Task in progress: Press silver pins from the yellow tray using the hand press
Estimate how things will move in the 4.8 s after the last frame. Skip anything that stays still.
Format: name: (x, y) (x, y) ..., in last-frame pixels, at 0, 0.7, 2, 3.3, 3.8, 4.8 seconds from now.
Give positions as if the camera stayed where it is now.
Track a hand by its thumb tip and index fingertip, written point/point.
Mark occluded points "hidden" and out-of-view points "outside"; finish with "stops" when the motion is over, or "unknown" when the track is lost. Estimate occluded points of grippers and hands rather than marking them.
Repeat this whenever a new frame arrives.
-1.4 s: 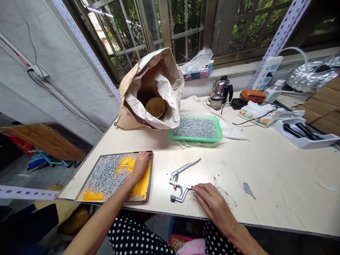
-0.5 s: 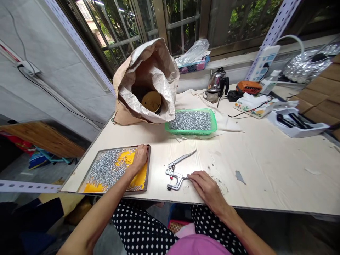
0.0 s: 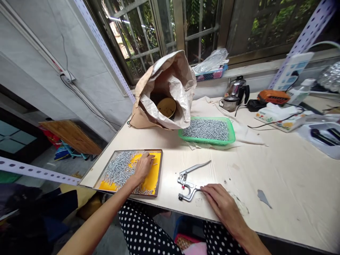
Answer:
small silver pin: hidden hidden (150, 168) (183, 189) (185, 190) (185, 193)
left hand: (151, 159)/(154, 158) (154, 155)/(158, 153) (150, 171)/(151, 173) (190, 189)/(181, 191) (192, 191)/(182, 194) (195, 197)/(179, 196)
right hand: (207, 193)/(200, 189) (207, 191)/(200, 188) (205, 193)/(199, 188) (200, 186)/(197, 184) stops

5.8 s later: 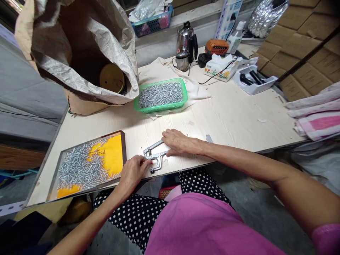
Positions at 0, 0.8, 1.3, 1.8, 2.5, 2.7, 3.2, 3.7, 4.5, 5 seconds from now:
silver hand press pliers: (158, 154) (164, 150) (158, 155) (153, 159) (153, 159) (153, 159) (153, 159) (153, 159) (158, 156) (159, 157)
small silver pin: hidden hidden hidden hidden hidden hidden hidden (143, 163) (150, 165) (150, 166)
left hand: (153, 160)/(148, 166) (167, 150)/(165, 149) (180, 165)/(178, 152) (168, 188)/(171, 183) (101, 160)/(102, 162) (99, 158)/(101, 161) (100, 160)/(102, 162) (143, 161)/(142, 165) (156, 163)/(150, 169) (156, 164)/(149, 168)
right hand: (166, 155)/(166, 144) (165, 150)/(167, 146) (166, 132)/(166, 132) (148, 165)/(152, 166) (164, 118)/(160, 113) (165, 156)/(164, 155) stops

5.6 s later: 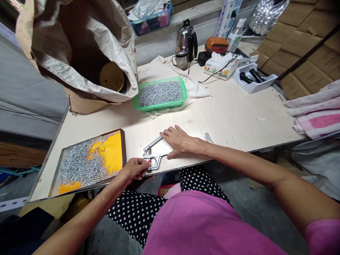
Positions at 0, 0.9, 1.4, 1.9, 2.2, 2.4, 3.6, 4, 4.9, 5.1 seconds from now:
silver hand press pliers: (157, 155) (163, 151) (164, 146) (154, 148) (153, 146) (153, 148) (161, 146) stops
small silver pin: hidden hidden hidden hidden hidden hidden hidden (124, 148) (155, 154) (155, 154)
left hand: (156, 163)/(148, 168) (167, 155)/(166, 142) (166, 148)/(165, 144) (172, 159)/(173, 150) (173, 159)/(174, 151) (173, 160)/(175, 152) (118, 153)/(121, 156) (124, 149)/(125, 149) (161, 153)/(153, 157) (161, 154)/(154, 157)
right hand: (167, 157)/(161, 136) (171, 156)/(167, 143) (168, 148)/(169, 143) (168, 130)/(168, 129) (147, 151)/(148, 152) (145, 153)/(144, 156) (168, 147)/(167, 149) (171, 145)/(169, 146) stops

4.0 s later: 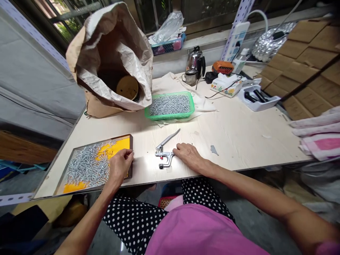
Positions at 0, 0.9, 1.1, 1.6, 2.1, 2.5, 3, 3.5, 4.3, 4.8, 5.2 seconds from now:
silver hand press pliers: (168, 153) (167, 153) (168, 153) (167, 153) (167, 153) (169, 155) (171, 152) (165, 154) (163, 155) (165, 158) (164, 159)
small silver pin: (133, 152) (162, 160) (162, 161) (162, 161) (161, 160) hidden hidden hidden hidden hidden hidden
left hand: (133, 153)/(133, 153) (167, 160)/(160, 163) (167, 161)/(160, 164) (168, 161)/(160, 164) (163, 158)/(159, 162) (173, 157)/(173, 143) (174, 151)/(173, 151) (180, 165)/(180, 153) (186, 171)/(184, 160) (188, 172)/(183, 157) (123, 149)/(125, 144)
right hand: (177, 153)/(175, 155) (176, 153)/(174, 153) (177, 153)/(175, 154) (177, 157)/(169, 136) (175, 153)/(167, 138) (180, 159)/(175, 142) (177, 151)/(178, 148) (177, 141)/(175, 138) (155, 166)/(157, 166) (145, 111)/(141, 108) (173, 141)/(166, 134)

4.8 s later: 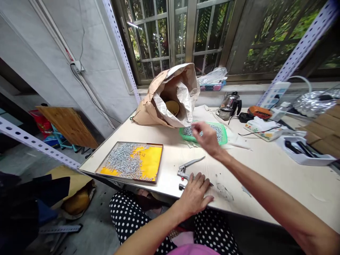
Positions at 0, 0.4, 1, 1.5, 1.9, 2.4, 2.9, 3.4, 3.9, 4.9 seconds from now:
small silver pin: hidden hidden hidden hidden hidden hidden hidden (161, 147) (155, 153) (184, 178)
left hand: (214, 199)/(211, 181) (159, 153)/(160, 149) (145, 150)/(148, 151) (148, 147)/(152, 147) (149, 147)/(152, 147) (153, 147)/(154, 150) (155, 146)/(156, 147) (160, 148)/(161, 149) (155, 154)/(157, 153) (187, 176)/(181, 180)
right hand: (193, 128)/(190, 125) (207, 160)/(202, 152) (233, 186)/(231, 181) (233, 187)/(231, 182) (233, 186)/(231, 183) (233, 187)/(231, 183) (234, 187)/(231, 183) (234, 187)/(231, 183) (236, 185)/(230, 181) (236, 186)/(229, 181)

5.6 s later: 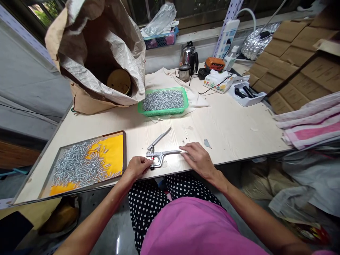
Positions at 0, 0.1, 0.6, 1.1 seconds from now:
right hand: (184, 153)/(179, 149) (175, 156)/(170, 148) (169, 157)/(160, 136) (169, 156)/(166, 139)

